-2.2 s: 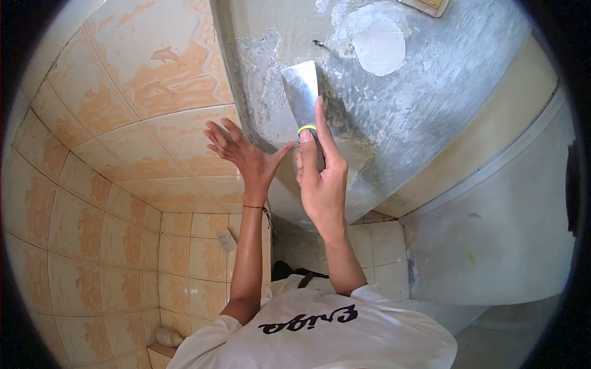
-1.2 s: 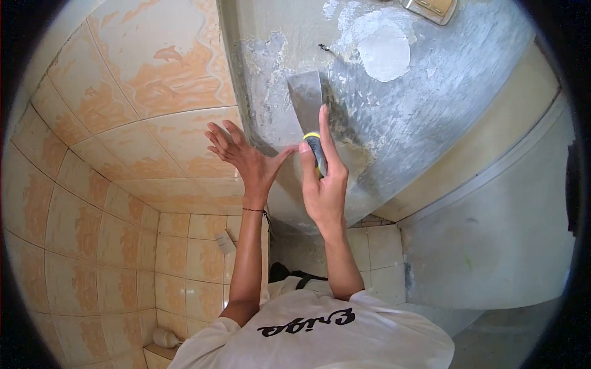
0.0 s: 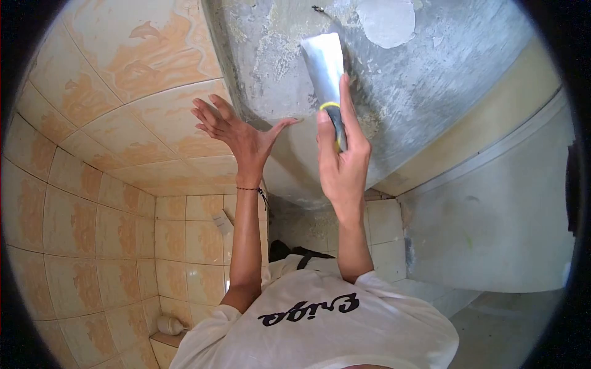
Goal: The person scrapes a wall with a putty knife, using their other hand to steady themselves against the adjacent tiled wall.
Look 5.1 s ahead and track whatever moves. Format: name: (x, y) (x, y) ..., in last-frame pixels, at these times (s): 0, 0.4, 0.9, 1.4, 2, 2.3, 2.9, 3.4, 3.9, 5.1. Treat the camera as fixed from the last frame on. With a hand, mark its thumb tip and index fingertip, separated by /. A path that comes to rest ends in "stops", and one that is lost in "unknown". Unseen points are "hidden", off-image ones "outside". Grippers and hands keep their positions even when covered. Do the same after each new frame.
putty knife with gray and yellow handle: (329, 95) (327, 95) (327, 97) (322, 96) (321, 91) (320, 96) (318, 90) (320, 92) (318, 90) (323, 97)
right hand: (326, 116)/(345, 80) (324, 114)/(340, 81) (324, 113)/(341, 79) (320, 116)/(337, 80) (315, 112)/(336, 73) (315, 115)/(332, 83) (314, 110)/(331, 76) (315, 111)/(334, 78) (314, 106)/(333, 74) (319, 114)/(336, 84)

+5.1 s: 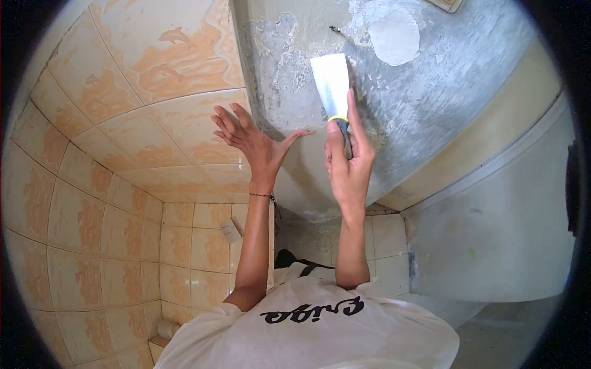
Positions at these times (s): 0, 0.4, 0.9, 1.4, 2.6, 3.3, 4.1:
putty knife with gray and yellow handle: (337, 110) (343, 105) (328, 100) (337, 110) (341, 96) (329, 100) (321, 103)
right hand: (333, 125)/(348, 98) (340, 123)/(356, 96) (324, 122)/(344, 84) (332, 130)/(352, 93) (337, 116)/(352, 89) (327, 119)/(342, 87) (318, 121)/(337, 86)

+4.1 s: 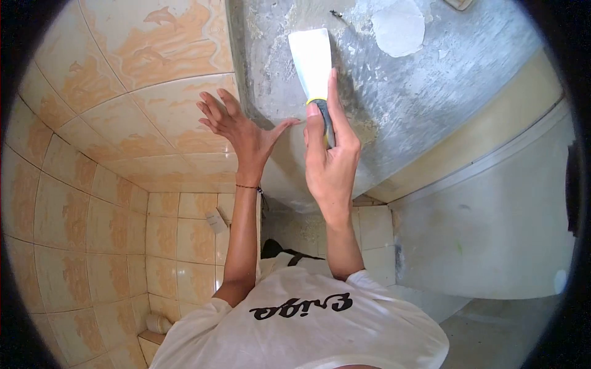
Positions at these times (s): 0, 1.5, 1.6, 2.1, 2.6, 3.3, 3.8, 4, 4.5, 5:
putty knife with gray and yellow handle: (316, 91) (310, 86) (310, 81) (314, 89) (316, 81) (323, 85) (323, 80) (324, 82) (325, 87) (323, 80)
right hand: (313, 110)/(334, 74) (305, 106)/(322, 75) (307, 103)/(325, 71) (312, 110)/(330, 76) (315, 103)/(336, 69) (322, 106)/(338, 72) (323, 102)/(341, 70) (321, 102)/(337, 71) (324, 107)/(341, 75) (324, 104)/(341, 70)

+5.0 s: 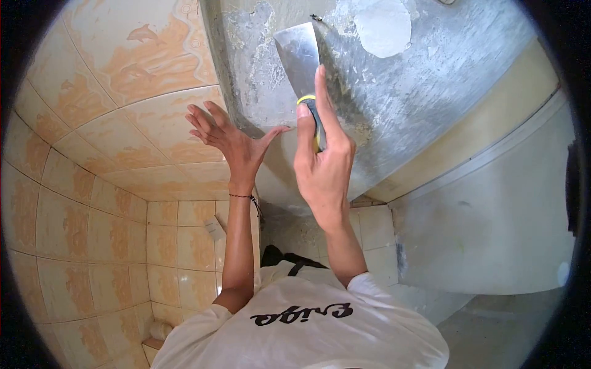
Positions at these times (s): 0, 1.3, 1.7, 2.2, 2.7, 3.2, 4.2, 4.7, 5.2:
putty knife with gray and yellow handle: (306, 88) (303, 103) (316, 110) (295, 118) (290, 102) (273, 95) stops
right hand: (306, 112)/(323, 76) (310, 126)/(310, 103) (304, 139)/(320, 111) (294, 147)/(301, 108) (308, 118)/(291, 92) (292, 110)/(278, 84) (290, 111)/(277, 84) stops

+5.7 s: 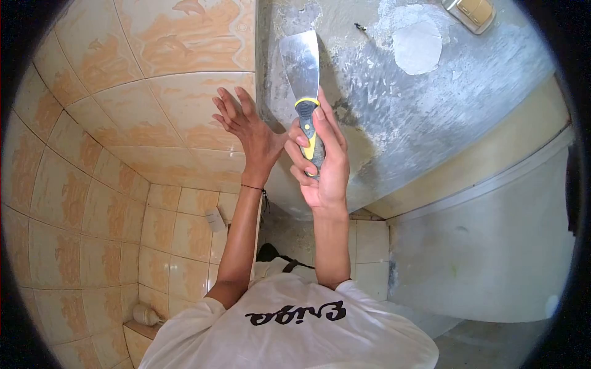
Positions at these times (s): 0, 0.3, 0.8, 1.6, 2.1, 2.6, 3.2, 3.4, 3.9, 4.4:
putty knife with gray and yellow handle: (307, 93) (307, 96) (309, 96) (307, 92) (308, 93) (298, 85) (308, 95) (304, 88) (305, 95) (307, 93)

